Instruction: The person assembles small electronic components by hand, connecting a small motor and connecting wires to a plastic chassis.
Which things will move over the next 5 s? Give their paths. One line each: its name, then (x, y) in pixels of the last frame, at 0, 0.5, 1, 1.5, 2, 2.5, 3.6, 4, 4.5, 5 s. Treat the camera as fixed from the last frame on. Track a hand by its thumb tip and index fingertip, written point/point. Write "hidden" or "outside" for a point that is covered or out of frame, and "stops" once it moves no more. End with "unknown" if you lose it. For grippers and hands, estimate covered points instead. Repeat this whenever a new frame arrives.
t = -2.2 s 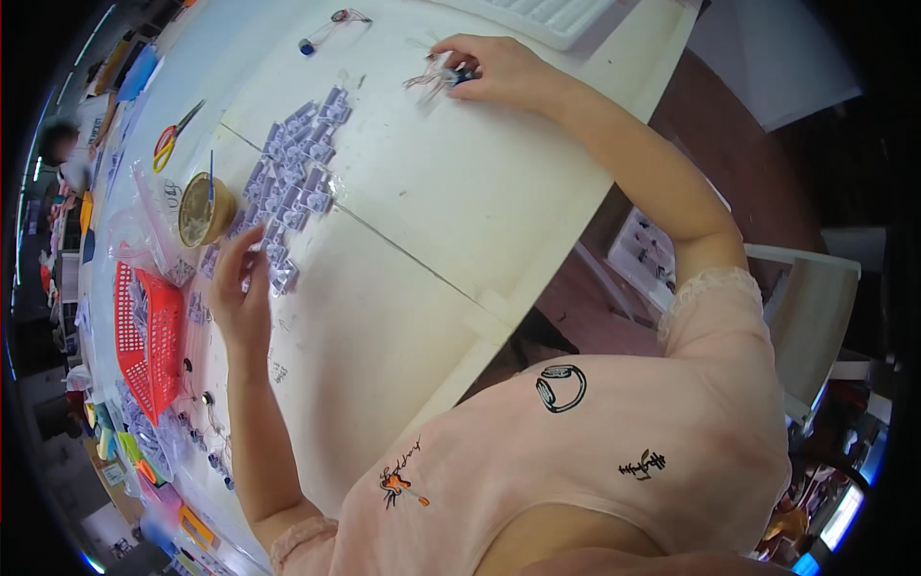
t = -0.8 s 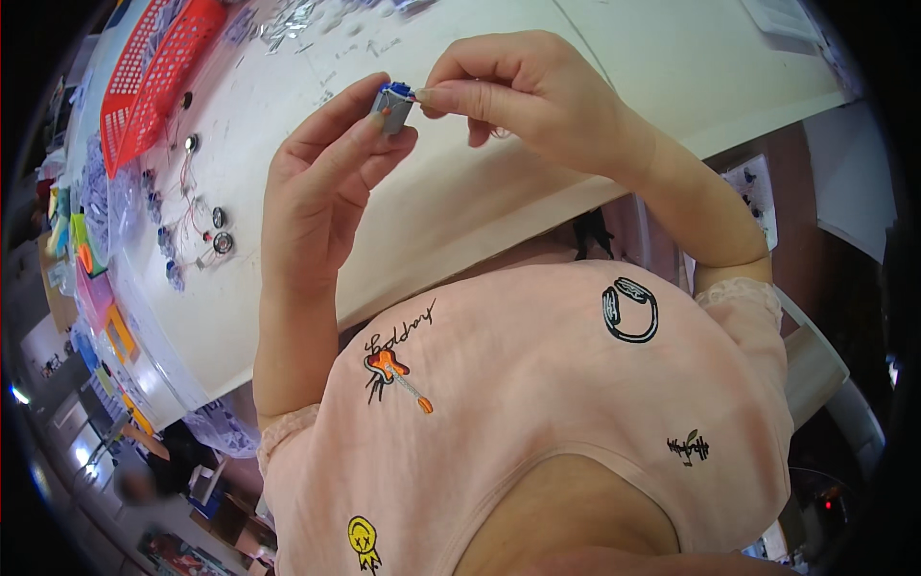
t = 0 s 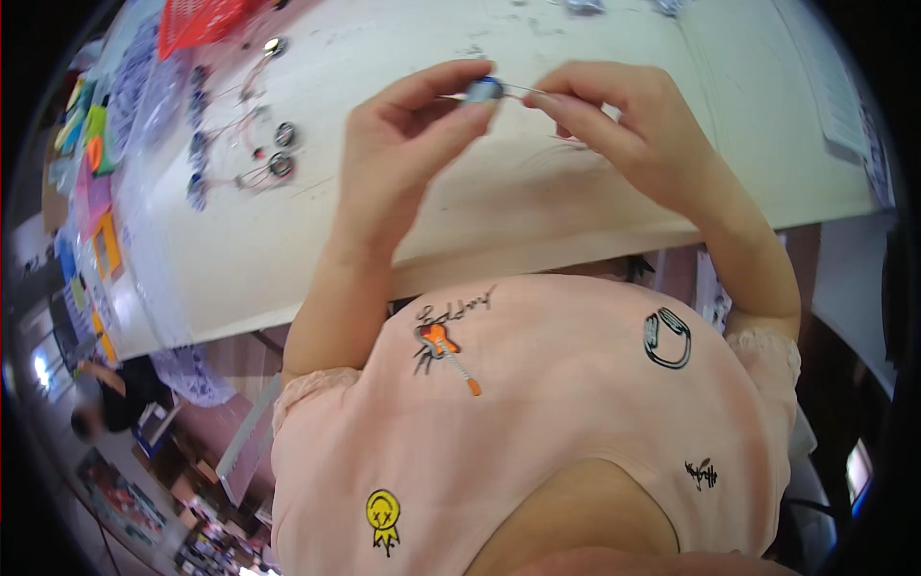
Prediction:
small blue-capped motor with wires and speaker: (484, 91) (595, 100) (616, 96) (654, 101) (660, 118) (748, 157) (810, 76) (822, 99) (828, 127) (812, 134)
lavender plastic chassis: outside outside outside outside outside outside outside outside (689, 80) (690, 88)
left hand: (483, 112)/(481, 70) (466, 100)/(485, 81) (476, 100)/(486, 74) (486, 101)/(487, 66) (499, 111)/(495, 71) (519, 104)/(522, 64) outside (701, 8)/outside (668, 102)/(693, 51) (670, 98)/(694, 74)
right hand: (553, 106)/(546, 105) (567, 90)/(562, 74) (568, 92)/(529, 99) (550, 94)/(527, 88) (556, 103)/(540, 98) (602, 73)/(576, 76) (744, 50)/(741, 44) (749, 70)/(744, 56) (739, 88)/(733, 69) (716, 97)/(718, 85)

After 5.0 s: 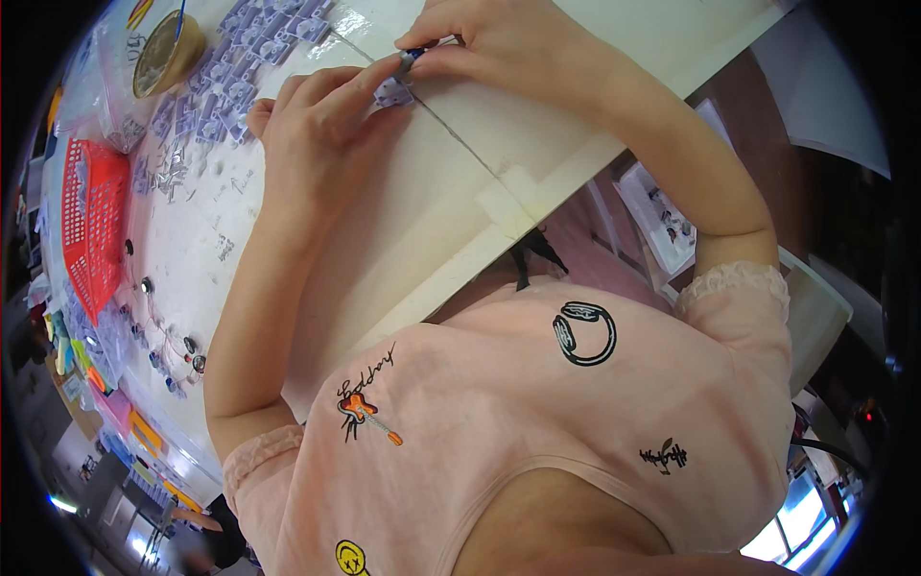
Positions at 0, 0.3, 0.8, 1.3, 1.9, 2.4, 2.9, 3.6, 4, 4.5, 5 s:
small blue-capped motor with wires and speaker: (409, 62) (416, 63) (385, 93) (256, 320) (195, 425) (192, 415) stops
small blue-capped motor with wires and speaker: outside outside outside outside outside outside outside (255, 270) (224, 313) (236, 303) (236, 306)
lavender plastic chassis: (391, 92) (395, 90) (376, 112) (276, 311) (203, 412) stops
left hand: (390, 116)/(391, 67) (377, 111)/(399, 65) (392, 121)/(393, 81) (290, 314)/(267, 288) (212, 411)/(194, 402) (184, 394)/(176, 381) (211, 359)/(215, 351) (298, 298)/(220, 263) (240, 320)/(214, 292) (218, 313)/(242, 272) (214, 313)/(244, 269)
right hand: (425, 70)/(429, 47) (453, 52)/(452, 33) (502, 12)/(458, 0) (389, 140)/(365, 145) (240, 372)/(230, 379) outside outside (230, 248)/(246, 248) (220, 308)/(224, 280) (241, 289)/(221, 269) (250, 268)/(233, 267)

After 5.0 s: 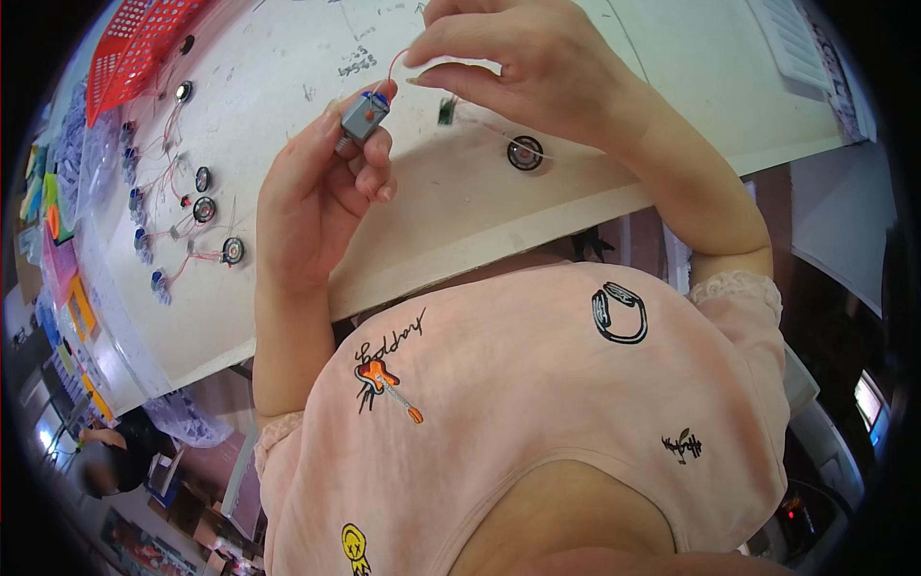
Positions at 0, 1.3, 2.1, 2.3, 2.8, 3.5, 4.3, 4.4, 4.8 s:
small blue-capped motor with wires and speaker: (364, 117) (373, 111) (376, 115) (384, 129) (376, 118) (397, 139) outside (737, 67) outside
left hand: (320, 113)/(389, 88) (345, 110)/(386, 87) (336, 117)/(390, 92) (345, 124)/(403, 114) (343, 118)/(385, 91) (349, 123)/(418, 105) (388, 12)/outside outside (434, 4)/outside
right hand: (442, 76)/(439, 57) (404, 107)/(405, 104) (410, 104)/(412, 104) (410, 107)/(414, 111) (411, 71)/(396, 74) (421, 95)/(409, 116) outside unknown

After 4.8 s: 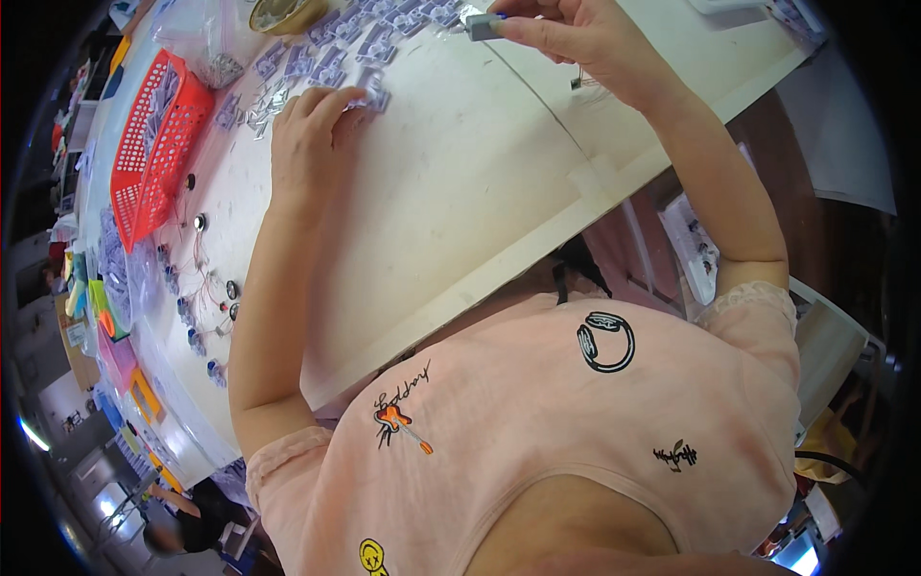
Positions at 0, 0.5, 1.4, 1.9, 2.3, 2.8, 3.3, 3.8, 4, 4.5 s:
small blue-capped motor with wires and speaker: (484, 26) (404, 132) (396, 176) (294, 287) (219, 444) (236, 370) stops
small blue-capped motor with wires and speaker: hidden hidden hidden hidden hidden hidden hidden (695, 246) (695, 246) (690, 221)
lavender plastic chassis: (368, 95) (374, 177) (411, 182) (284, 321) (221, 454) (241, 379) stops
left hand: (356, 112)/(356, 93) (376, 192)/(362, 146) (405, 202)/(393, 163) (309, 310)/(283, 281) (251, 399)/(231, 387) (213, 392)/(196, 380) (336, 190)/(353, 172) (414, 168)/(447, 154) (443, 168)/(475, 156) (457, 182)/(481, 167)
right hand: (503, 28)/(495, 18) (430, 124)/(425, 108) (439, 146)/(421, 118) (472, 180)/(456, 155) (299, 375)/(284, 355) (313, 287)/(295, 265) (759, 167)/(767, 161) (703, 270)/(706, 266) (699, 253)/(706, 247) (693, 227)/(697, 218)

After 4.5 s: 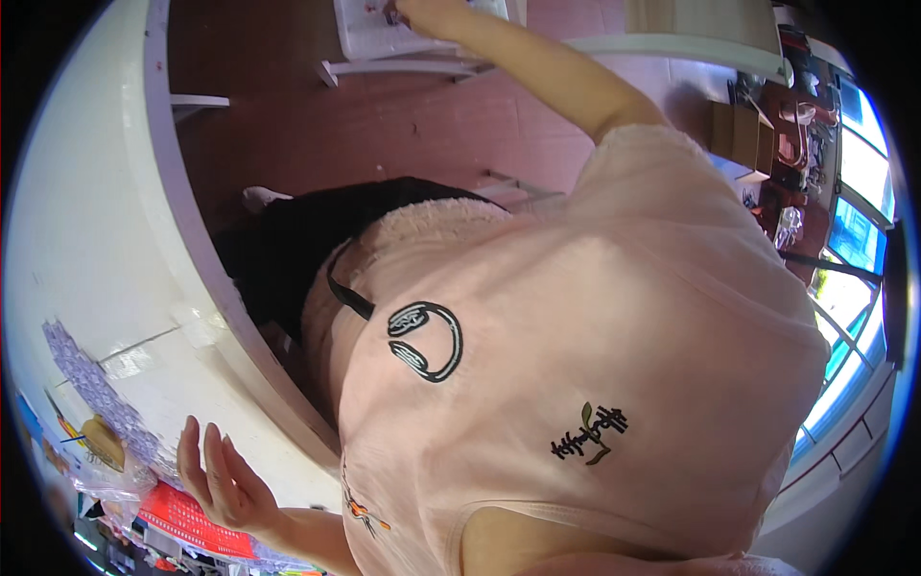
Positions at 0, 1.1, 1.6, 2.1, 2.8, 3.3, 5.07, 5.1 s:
small blue-capped motor with wires and speaker: (393, 14) (109, 302) (113, 418) (175, 441) (202, 450) (203, 453) (210, 451) (211, 451)
left hand: (217, 443)/(204, 428) (126, 317)/(72, 252) (105, 435)/(83, 392) (180, 474)/(168, 436) (209, 474)/(200, 440) (212, 479)/(196, 450) (209, 476)/(206, 449) (210, 477)/(207, 449)
right hand: (401, 14)/(393, 4) (73, 255)/(105, 237) (73, 398)/(89, 381) (130, 428)/(125, 400) (184, 466)/(170, 449) (198, 471)/(191, 453) (192, 468)/(189, 457) (192, 465)/(191, 455)

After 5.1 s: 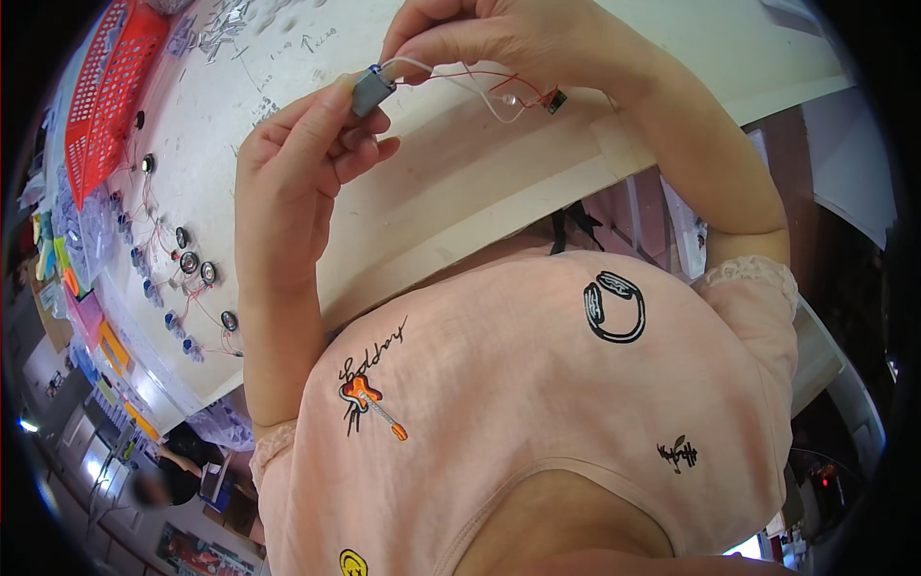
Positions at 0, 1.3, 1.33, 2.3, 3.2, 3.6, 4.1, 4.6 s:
small blue-capped motor with wires and speaker: (371, 91) (360, 82) (361, 81) (373, 80) (366, 68) (387, 67) (401, 71) outside
left hand: (334, 88)/(370, 83) (326, 83)/(360, 80) (328, 82)/(360, 78) (339, 78)/(370, 68) (320, 66)/(365, 57) (350, 63)/(374, 51) (371, 68)/(386, 51) outside
right hand: (406, 62)/(396, 58) (410, 62)/(415, 53) (411, 61)/(415, 53) (398, 62)/(404, 62) (412, 27)/(408, 51) (437, 29)/(425, 63) (430, 67)/(426, 77) unknown

